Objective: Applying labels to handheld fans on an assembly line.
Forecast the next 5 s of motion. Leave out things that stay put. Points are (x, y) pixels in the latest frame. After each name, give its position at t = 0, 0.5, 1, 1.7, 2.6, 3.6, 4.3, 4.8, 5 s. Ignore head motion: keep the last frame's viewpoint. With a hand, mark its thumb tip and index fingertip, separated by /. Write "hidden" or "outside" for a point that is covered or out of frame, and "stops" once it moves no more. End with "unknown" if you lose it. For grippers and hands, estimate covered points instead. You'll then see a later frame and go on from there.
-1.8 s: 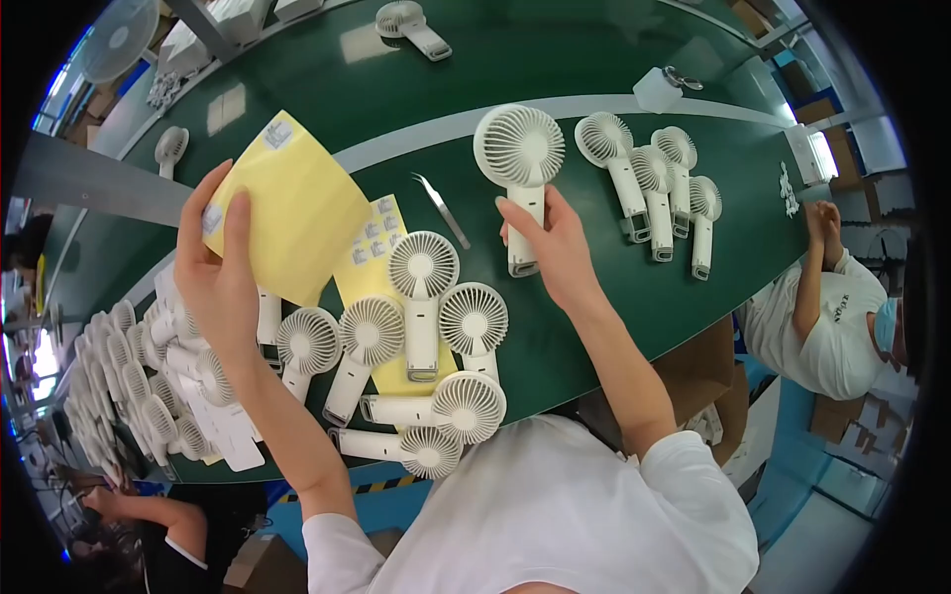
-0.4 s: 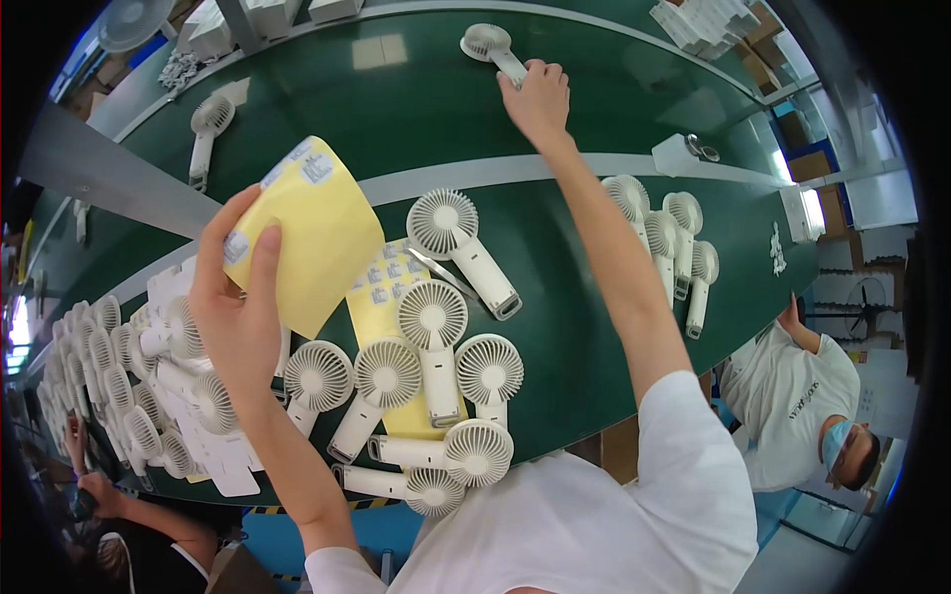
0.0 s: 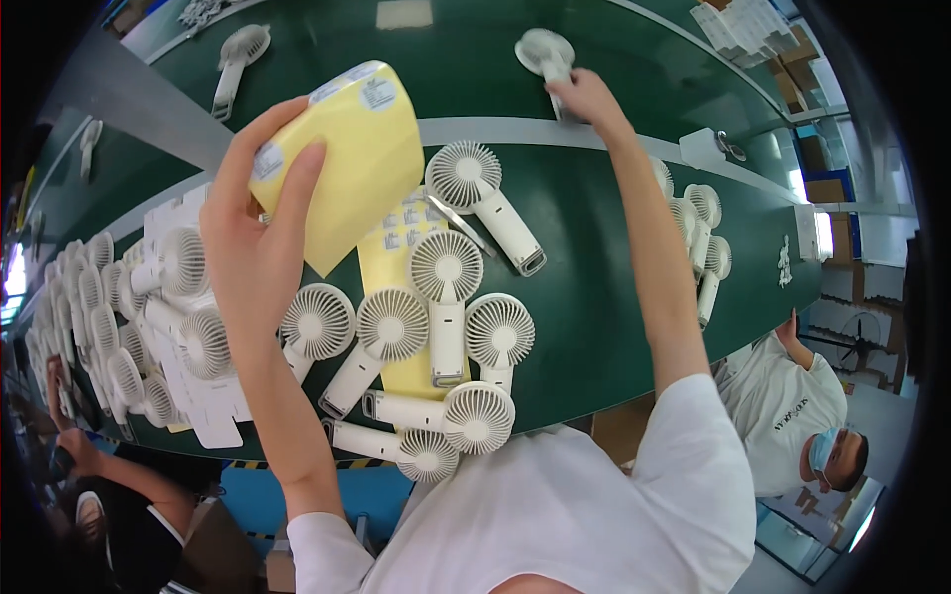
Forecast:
yellow label sheet: (342, 160) (417, 180) (430, 190) (343, 165) (346, 168) (276, 161) (317, 169) (334, 171) (346, 174)
white handheld fan: (481, 202) (498, 205) (478, 26) stops
white handheld fan: (551, 67) (594, 171) stops
white handheld fan: (238, 64) (238, 64) (238, 64) (238, 64) (238, 64) (375, 22) (562, 123) (587, 169) (559, 187)
left hand: (315, 151)/(305, 115) (400, 176)/(395, 137) (425, 176)/(417, 160) (317, 137)/(306, 129) (320, 140)/(309, 129) (239, 144)/(233, 131) (282, 140)/(272, 122) (292, 133)/(285, 114) (304, 141)/(291, 123)
right hand: (546, 88)/(559, 85) (498, 250)/(521, 220) (487, 187)/(492, 149) (493, 173)/(494, 167) (494, 166)/(494, 154) (357, 43)/(391, 41) (529, 139)/(531, 124) (527, 197)/(552, 160) (524, 212)/(527, 191)

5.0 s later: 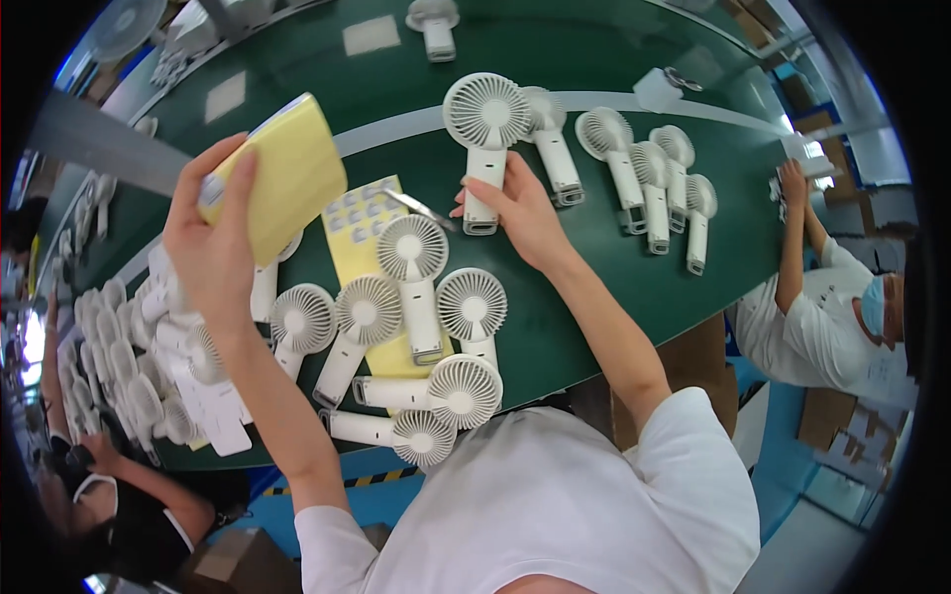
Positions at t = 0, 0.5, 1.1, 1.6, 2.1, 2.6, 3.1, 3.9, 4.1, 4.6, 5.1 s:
yellow label sheet: (285, 175) (291, 179) (343, 151) (352, 209) (272, 168) (279, 170) (270, 162) (202, 178) (196, 190) (256, 186) (320, 130)
white handheld fan: (484, 143) (465, 157) (458, 197) (458, 197) (458, 197) (458, 197) (463, 190) (392, 38) stops
white handheld fan: hidden hidden hidden hidden hidden hidden hidden (222, 81) (225, 83) (308, 55) (494, 120)
left hand: (244, 155)/(235, 144) (241, 148)/(242, 140) (322, 188)/(310, 130) (345, 190)/(337, 150) (235, 175)/(217, 155) (246, 173)/(228, 154) (239, 166)/(225, 140) (204, 204)/(194, 169) (202, 218)/(191, 186) (222, 185)/(221, 159) (310, 164)/(306, 114)
right hand: (471, 180)/(473, 162) (459, 199)/(458, 178) (472, 165)/(482, 149) (360, 184)/(344, 168) (448, 164)/(451, 159) (448, 166)/(451, 161) (454, 193)/(438, 123) (230, 84)/(249, 78) (219, 102)/(241, 88) (307, 69)/(314, 74) (485, 150)/(474, 142)

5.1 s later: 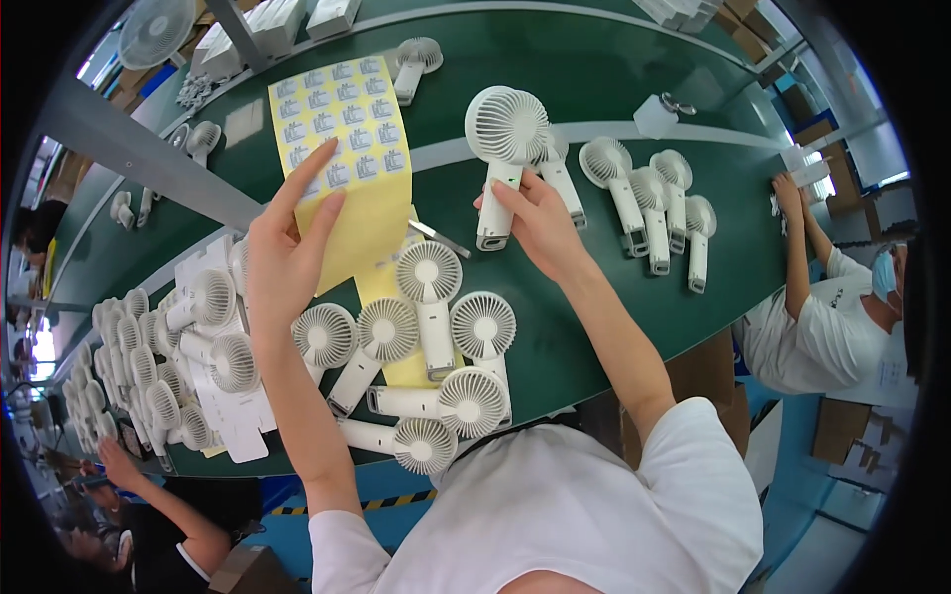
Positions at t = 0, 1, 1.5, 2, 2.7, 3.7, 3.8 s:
yellow label sheet: (349, 163) (381, 216) (346, 219) (350, 221) (344, 210) (262, 193) (259, 198)
white handheld fan: (504, 154) (457, 201) (495, 228) (422, 62) stops
left hand: (340, 193)/(336, 148) (374, 200)/(366, 187) (326, 188)/(317, 174) (324, 192)/(313, 177) (320, 187)/(309, 171) (263, 196)/(250, 185) (260, 197)/(246, 187)
right hand: (496, 182)/(487, 175) (414, 194)/(406, 172) (466, 217)/(461, 161) (484, 191)/(485, 186) (482, 180)/(484, 155) (288, 109)/(313, 95) (288, 113)/(309, 101)

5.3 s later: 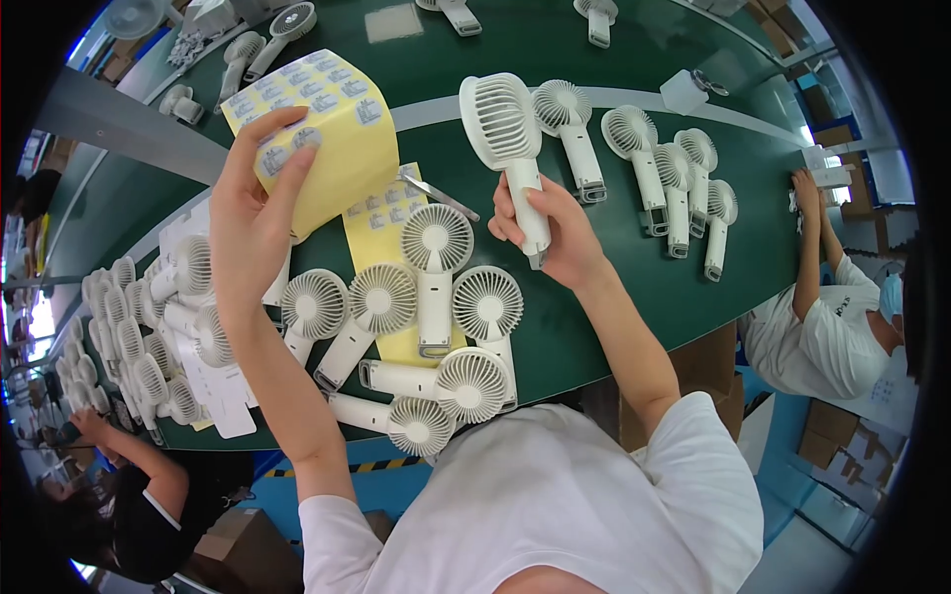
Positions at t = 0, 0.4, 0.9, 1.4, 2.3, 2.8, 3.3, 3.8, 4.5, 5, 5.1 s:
yellow label sheet: (324, 137) (331, 138) (391, 170) (332, 145) (331, 152) (307, 142) (270, 141) (260, 154) (282, 185) (233, 166) (244, 154)
white handheld fan: (511, 156) (509, 157) (487, 187) (487, 187) (487, 187) (451, 170) (384, 38) outside stops
white handheld fan: (238, 62) (238, 62) (238, 62) (238, 62) (238, 62) (238, 62) (238, 62) (359, 24) (488, 136) (481, 141) (481, 141)
white handheld fan with silver hub: (282, 36) (282, 36) (282, 36) (282, 36) (282, 36) (282, 36) (282, 36) outside (527, 113) (546, 124) (546, 124)
white handheld fan: (181, 104) (181, 104) (181, 104) (181, 104) (181, 104) (181, 104) (181, 104) (181, 104) (181, 104) (295, 31) (322, 12)
left hand: (309, 148)/(303, 114) (312, 146)/(308, 117) (370, 167)/(367, 142) (315, 147)/(304, 118) (308, 148)/(296, 121) (293, 151)/(278, 126) (264, 149)/(245, 131) (245, 160)/(229, 138) (233, 159)/(221, 137) (217, 176)/(206, 155) (224, 159)/(214, 138)
right hand: (527, 188)/(502, 183) (528, 187)/(500, 186) (463, 162)/(468, 134) (481, 136)/(483, 130) (483, 151)/(484, 139) (454, 139)/(453, 109) (440, 39)/(457, 2) (342, 44)/(381, 14) (502, 173)/(544, 159) (318, 47)/(341, 33) (333, 32)/(352, 20)

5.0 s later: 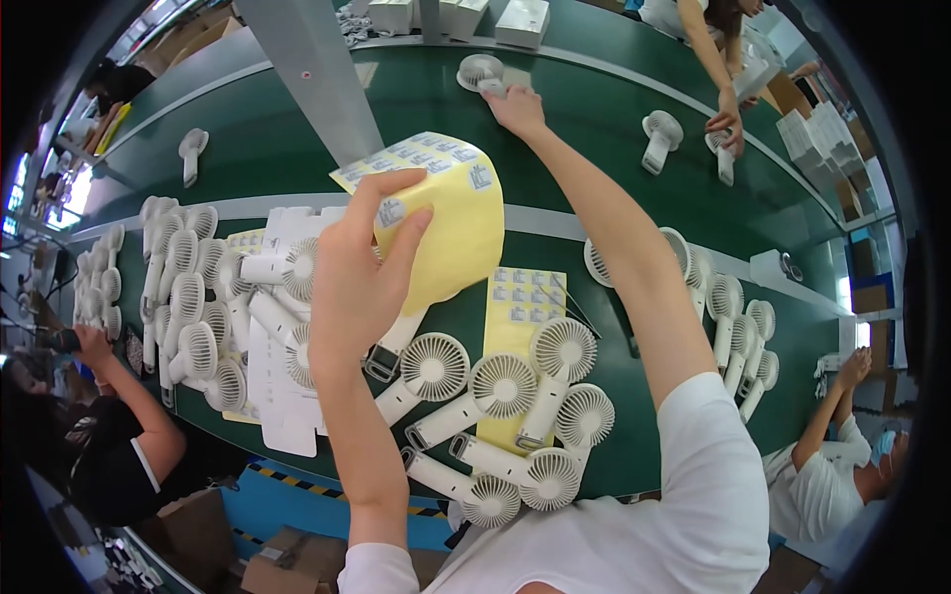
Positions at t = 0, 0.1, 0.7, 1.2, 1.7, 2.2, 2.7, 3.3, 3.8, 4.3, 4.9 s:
yellow label sheet: (443, 211) (461, 207) (509, 230) (605, 315) (605, 360) (596, 352) (577, 335) (575, 333) (581, 334) (557, 302) (540, 297)
white handheld fan: (484, 79) (512, 72) (663, 309) (655, 393) (623, 401) (623, 401) (623, 401) (623, 401) (623, 401) (663, 321) (579, 115)
left hand: (421, 210)/(415, 180) (436, 198)/(430, 168) (484, 218)/(480, 178) (579, 313)/(590, 259) (590, 366)/(583, 337) (578, 375)/(582, 345) (562, 351)/(559, 320) (556, 348)/(554, 320) (563, 349)/(558, 320) (541, 315)/(521, 285) (534, 315)/(512, 285)
right hand: (481, 98)/(504, 94) (498, 89)/(516, 85) (633, 318)/(630, 303) (632, 408)/(630, 394) (642, 398)/(657, 390) (634, 384)/(645, 377) (643, 379)/(650, 373) (642, 378)/(650, 374) (644, 374)/(658, 350) (653, 306)/(655, 249) (575, 145)/(608, 128)

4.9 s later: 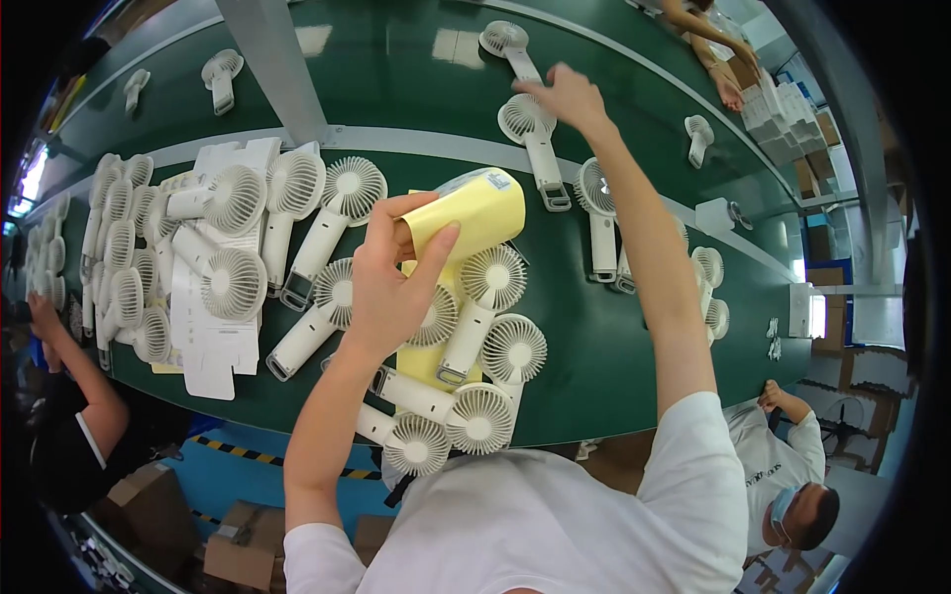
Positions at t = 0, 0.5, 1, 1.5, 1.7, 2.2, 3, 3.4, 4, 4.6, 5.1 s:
yellow label sheet: (468, 212) (481, 215) (479, 212) (480, 219) (481, 218) (509, 241) (501, 283) (485, 257) (476, 252) (475, 254) (484, 238)
white handheld fan: (533, 141) (557, 126) (649, 290) (598, 294) (590, 294) (576, 298) stops
left hand: (461, 230)/(439, 200) (466, 226)/(448, 196) (462, 214)/(443, 185) (464, 223)/(445, 192) (463, 223)/(445, 188) (483, 255)/(481, 214) (503, 279)/(511, 261) (478, 252)/(482, 234) (468, 240)/(467, 223) (467, 245)/(466, 225) (475, 246)/(476, 221)
right hand: (523, 86)/(560, 75) (541, 149)/(569, 140) (606, 286)/(611, 280) (572, 310)/(578, 301) (566, 310)/(572, 305) (556, 315)/(567, 315) (543, 290)/(557, 265) (593, 271)/(598, 262) (587, 274)/(588, 269) (584, 277)/(587, 269) (558, 297)/(584, 241)

